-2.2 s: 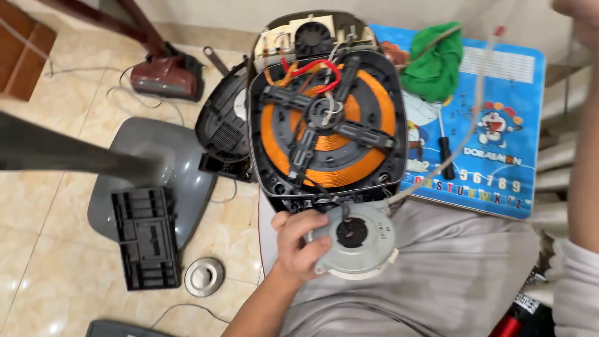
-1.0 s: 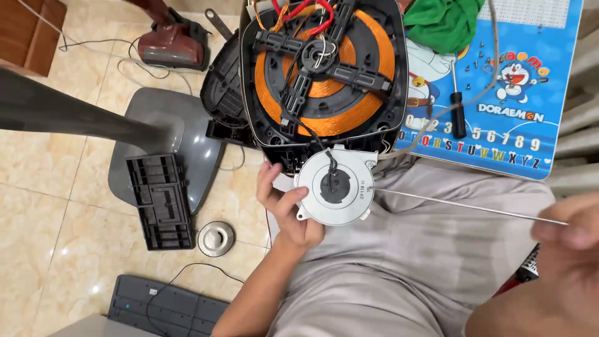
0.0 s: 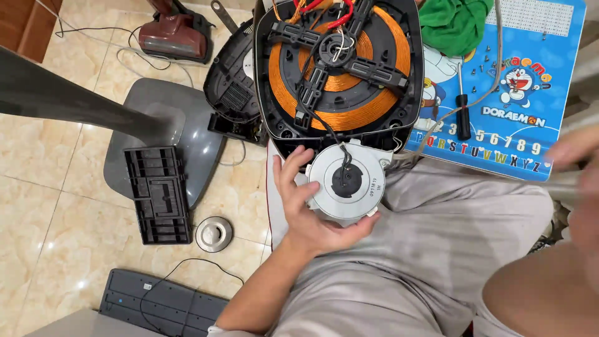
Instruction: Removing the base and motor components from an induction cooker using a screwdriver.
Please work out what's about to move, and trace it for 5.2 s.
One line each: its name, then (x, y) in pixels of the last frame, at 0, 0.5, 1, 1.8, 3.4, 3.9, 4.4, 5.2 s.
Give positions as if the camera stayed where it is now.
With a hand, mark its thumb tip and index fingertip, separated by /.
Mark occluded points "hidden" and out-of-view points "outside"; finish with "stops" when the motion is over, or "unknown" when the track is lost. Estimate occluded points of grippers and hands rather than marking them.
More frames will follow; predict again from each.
yellow-handled screwdriver: (513, 206) (481, 186) (434, 157) (562, 114) hidden hidden (563, 117) (538, 110)
left hand: (371, 214)/(317, 185) (377, 211)/(311, 175) (378, 210)/(309, 175) (377, 212)/(314, 178) (378, 216)/(322, 183) (377, 217)/(319, 182) stops
right hand: (566, 199)/(562, 196) (540, 174)/(561, 189) (538, 133)/(555, 183) (524, 91)/(516, 103) unknown

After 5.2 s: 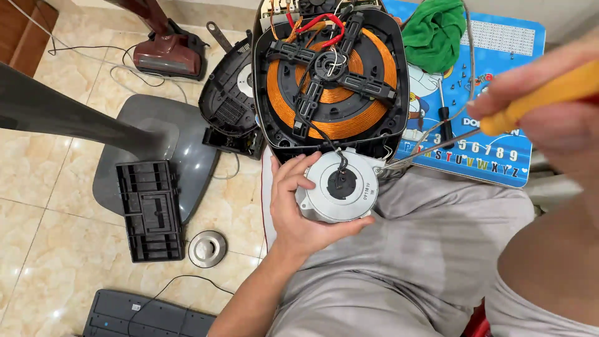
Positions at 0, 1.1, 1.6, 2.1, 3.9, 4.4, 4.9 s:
yellow-handled screwdriver: (501, 122) (509, 118) (518, 116) (513, 112) (515, 90) (451, 173) (423, 184)
left hand: (368, 217)/(310, 187) (365, 221)/(309, 187) (360, 222)/(305, 190) (362, 223)/(305, 190) (362, 220)/(323, 193) stops
right hand: (529, 114)/(506, 80) (537, 116)/(499, 80) (558, 83)/(529, 78) (569, 81)/(538, 53) (594, 86)/(531, 24) (430, 182)/(428, 161) (384, 172)/(387, 170)

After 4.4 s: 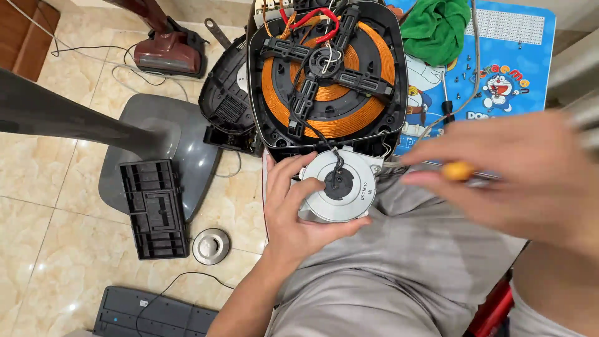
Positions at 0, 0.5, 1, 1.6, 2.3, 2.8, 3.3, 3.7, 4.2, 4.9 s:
grey metal cord reel cover: (339, 185) (338, 187) (330, 189) (333, 189) (331, 188) (331, 182) (345, 189) (346, 185) (346, 180) (355, 185)
white reel housing with spiral spring: (337, 198) (334, 199) (326, 203) (330, 203) (328, 201) (325, 204) (340, 217) (340, 214) (344, 202) (354, 209)
yellow-handled screwdriver: (456, 170) (424, 184) outside (534, 91) (497, 172) (494, 165) (509, 168) stops
left hand: (364, 219)/(324, 188) (363, 220)/(323, 191) (357, 223)/(316, 194) (360, 224)/(318, 193) (357, 221)/(315, 192) (359, 217)/(315, 185) (372, 222)/(317, 184) (372, 221)/(323, 184) (366, 213)/(332, 172) (349, 176)/(335, 160)
right hand: (435, 179)/(432, 157) (386, 168)/(389, 167) (560, 93)/(564, 89) (511, 106)/(513, 97) (478, 157)/(491, 162) (459, 164)/(485, 150) (413, 200)/(391, 182) (392, 185)/(358, 161) (384, 194)/(382, 152) (397, 185)/(378, 149)

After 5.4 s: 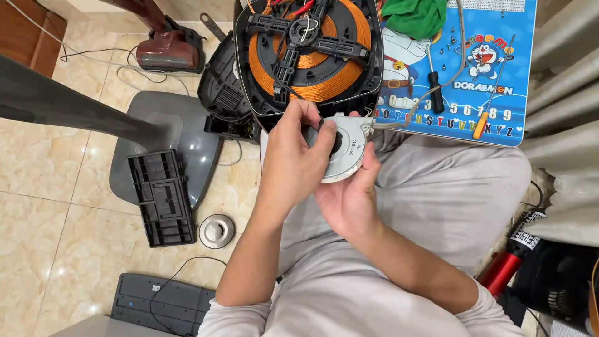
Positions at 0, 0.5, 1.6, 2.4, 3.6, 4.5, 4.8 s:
grey metal cord reel cover: (342, 147) (342, 145) (332, 144) (345, 146) (351, 143) (346, 123) (338, 106)
white reel housing with spiral spring: (343, 174) (343, 172) (338, 172) (356, 168) (363, 162) (352, 177) (355, 173)
left hand: (330, 126)/(320, 126) (328, 128)/(317, 140) (327, 168)/(316, 143) (341, 182)/(376, 111) (358, 176)/(375, 111) (342, 151)/(344, 90) (331, 123)/(333, 93)
right hand: (379, 141)/(350, 115) (374, 135)/(347, 116) (379, 132)/(350, 111) (379, 124)/(331, 107) (377, 140)/(348, 120) (355, 166)/(357, 129) (360, 160)/(362, 135)

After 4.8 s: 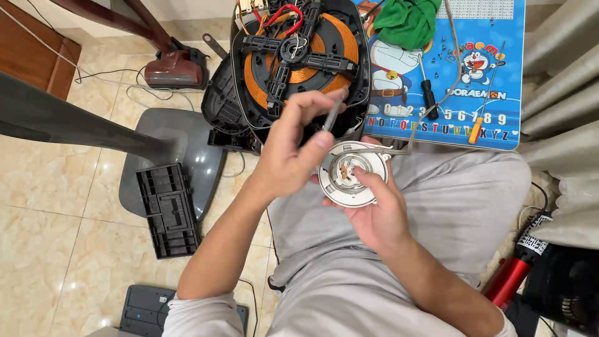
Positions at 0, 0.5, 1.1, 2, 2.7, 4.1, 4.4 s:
grey metal cord reel cover: (331, 116) (346, 139) (315, 153) stops
white reel housing with spiral spring: (354, 180) (374, 203) (404, 214) (376, 207) (372, 213) (378, 211) (381, 210)
white cord spool disc: (353, 173) (373, 197) (405, 212) (376, 204) (374, 213) (380, 211) (382, 210)
grey power cord: (450, 88) (450, 88) (450, 88) (450, 88) (473, 42) (392, 52) (395, 62)
left hand: (326, 132)/(328, 103) (358, 163)/(351, 117) (354, 226)/(345, 226) (372, 201)/(370, 179) (369, 209)/(369, 184) (378, 206)/(373, 187) (379, 205)/(374, 186)
right hand: (358, 167)/(360, 143) (381, 199)/(376, 161) (410, 218)/(409, 180) (380, 200)/(383, 165) (463, 29)/outside (391, 79)/(399, 70) (403, 113)/(412, 98)

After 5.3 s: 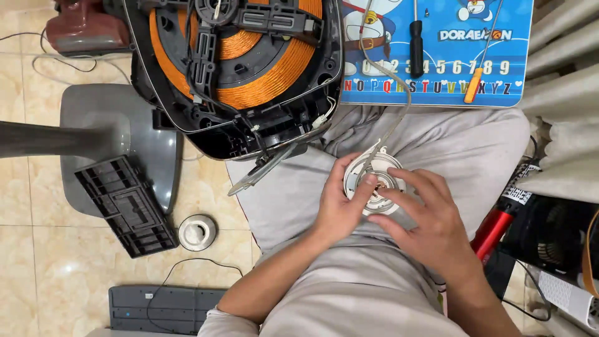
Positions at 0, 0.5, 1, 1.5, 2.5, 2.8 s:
white cord spool disc: (375, 186) (376, 191) (377, 194) (379, 198) (425, 178) (448, 169)
left hand: (373, 178)/(365, 156) (346, 168)/(365, 155) (344, 169)/(365, 155) (344, 170)/(365, 155) (365, 196)/(353, 151) (366, 200)/(351, 151)
right hand: (374, 209)/(376, 189) (370, 208)/(392, 200) (368, 210)/(388, 202) (365, 220)/(383, 205) (467, 193)/(444, 160) (500, 178)/(473, 146)

